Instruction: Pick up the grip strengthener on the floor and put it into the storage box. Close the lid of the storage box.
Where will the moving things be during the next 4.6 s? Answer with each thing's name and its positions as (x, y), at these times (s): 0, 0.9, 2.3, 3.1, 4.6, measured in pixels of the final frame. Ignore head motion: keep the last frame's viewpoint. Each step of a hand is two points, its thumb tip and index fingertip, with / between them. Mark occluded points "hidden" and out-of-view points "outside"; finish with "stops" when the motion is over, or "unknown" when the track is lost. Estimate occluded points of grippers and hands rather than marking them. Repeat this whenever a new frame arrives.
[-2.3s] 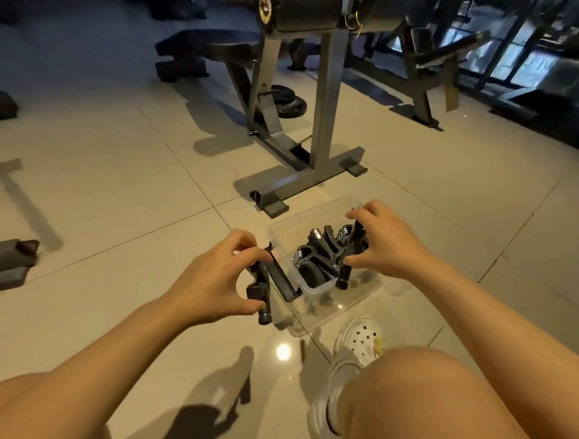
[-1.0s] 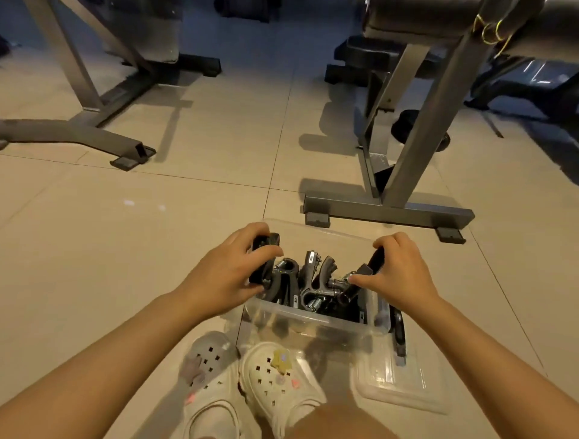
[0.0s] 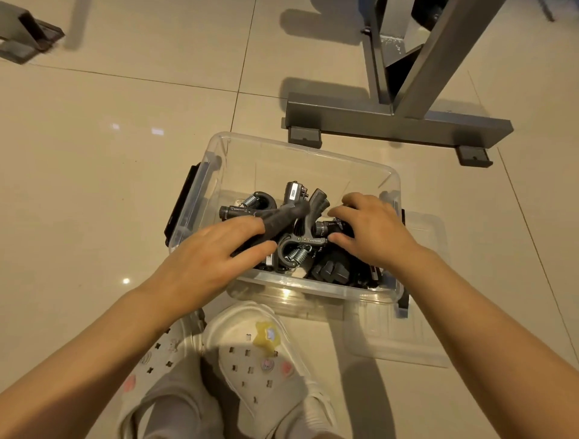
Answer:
black grip strengthener: (274, 224) (273, 239) (261, 220) (251, 214) (251, 214)
clear plastic lid with black handle: (405, 294) (405, 294) (405, 294) (405, 294) (396, 287)
left hand: (244, 246)/(270, 232) (287, 254)/(274, 207) (285, 248)/(260, 206) (292, 277)/(288, 244) (369, 303)/(391, 280)
right hand: (327, 231)/(328, 207) (355, 244)/(358, 224) (357, 247)/(359, 231) (360, 245)/(361, 226) (459, 353)/(482, 343)

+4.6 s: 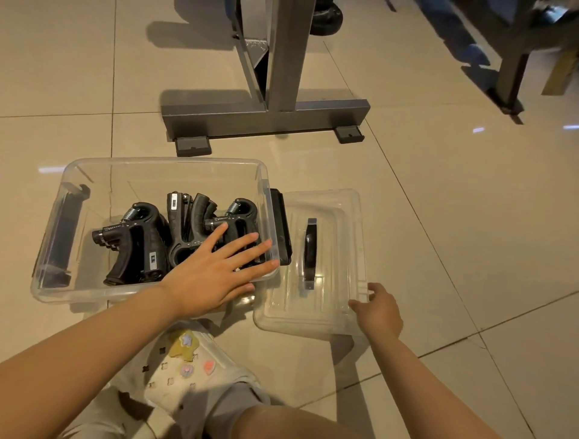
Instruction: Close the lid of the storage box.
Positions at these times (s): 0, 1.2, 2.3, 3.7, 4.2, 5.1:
clear plastic lid with black handle: (310, 261) (182, 261) (171, 220) (164, 220) (167, 218) (164, 213)
left hand: (252, 281)/(271, 256) (140, 294)/(157, 238) (145, 240)/(142, 202) (201, 288)/(215, 243) (58, 240)/(16, 226) (56, 248)/(59, 217)
right hand: (351, 298)/(369, 285) (273, 180)/(265, 149) (221, 226)/(231, 195) (265, 252)/(275, 213) (127, 257)/(139, 210) (138, 234)/(146, 211)

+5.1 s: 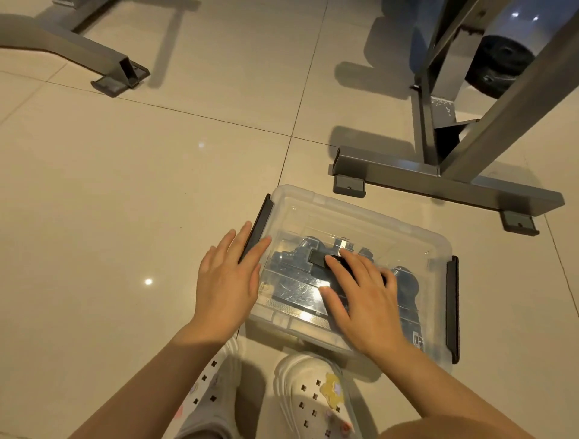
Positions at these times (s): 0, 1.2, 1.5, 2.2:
clear plastic lid with black handle: (351, 272) (429, 241) (466, 198) (479, 187)
clear plastic storage box with black latches: (347, 282) (418, 254) (450, 216) (461, 208)
left hand: (255, 266)/(265, 239) (384, 280)/(371, 248) (423, 240)/(413, 215) (430, 257)/(453, 221)
right hand: (325, 283)/(328, 257) (435, 312)/(436, 264) (479, 257)/(478, 216) (494, 242)/(492, 204)

